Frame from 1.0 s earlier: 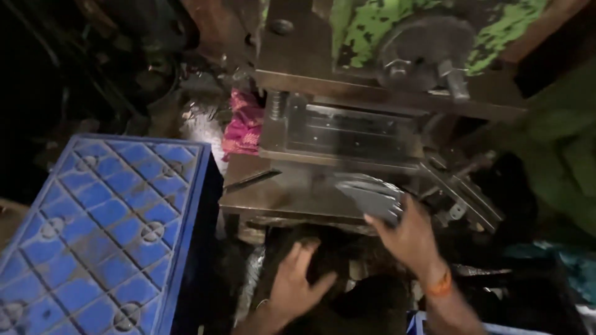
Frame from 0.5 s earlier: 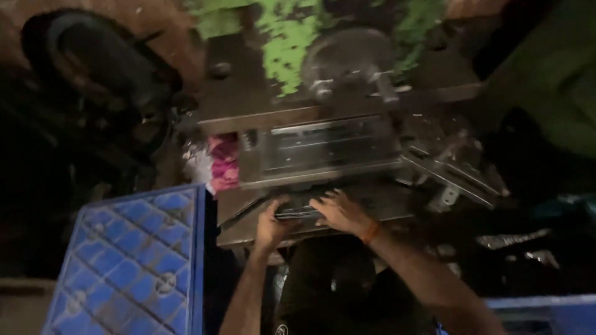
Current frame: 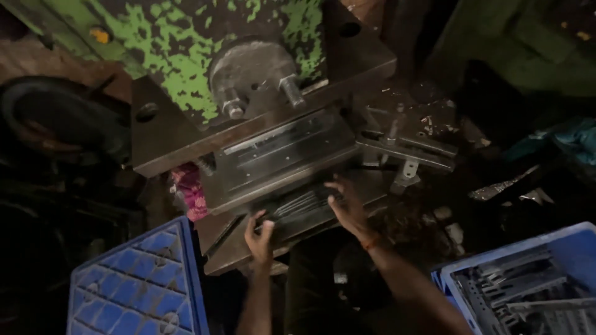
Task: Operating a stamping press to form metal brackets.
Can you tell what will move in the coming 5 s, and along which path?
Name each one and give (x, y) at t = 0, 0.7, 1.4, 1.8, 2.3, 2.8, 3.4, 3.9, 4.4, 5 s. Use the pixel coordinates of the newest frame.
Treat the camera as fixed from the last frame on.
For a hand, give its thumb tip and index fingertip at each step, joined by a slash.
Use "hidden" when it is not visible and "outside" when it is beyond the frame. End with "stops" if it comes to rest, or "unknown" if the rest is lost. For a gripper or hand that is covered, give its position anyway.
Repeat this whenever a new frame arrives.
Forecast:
stack of flat metal blanks: (298, 206) (299, 201) (300, 198) (303, 198) (306, 203) (307, 207) (299, 201) (296, 194) (287, 194) (287, 194)
left hand: (275, 222)/(269, 214) (263, 210)/(260, 209) (266, 201)/(259, 205) (263, 204)/(261, 208) (261, 203)/(261, 214) (264, 209)/(262, 213) (299, 217)/(285, 204) (292, 215)/(280, 204) outside outside
right hand: (327, 202)/(331, 183) (328, 184)/(337, 169) (333, 184)/(345, 172) (344, 183)/(346, 169) (343, 193)/(347, 184) (329, 192)/(337, 169) (309, 217)/(308, 189) (308, 211)/(310, 195) (383, 242)/(387, 232) (392, 254)/(398, 249)

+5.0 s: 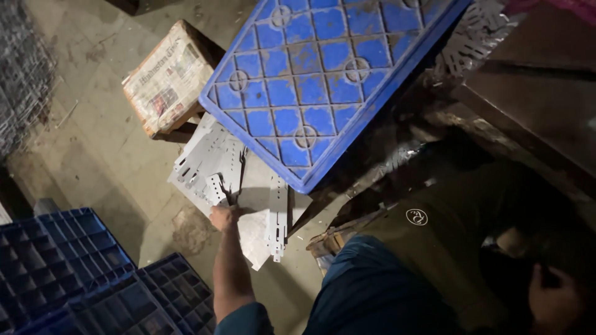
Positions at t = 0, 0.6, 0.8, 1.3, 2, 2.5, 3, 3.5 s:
bundle of slotted metal strips: (277, 219) (280, 223) (276, 212) (274, 209) (244, 192) (256, 199) (267, 197) (261, 199)
left hand: (239, 206)/(217, 210) (293, 219)/(272, 211) (289, 210)/(270, 207) (288, 213)/(267, 206) (254, 206)/(242, 194) (264, 197)/(239, 187) (278, 195)/(264, 192) (266, 199)/(256, 201)

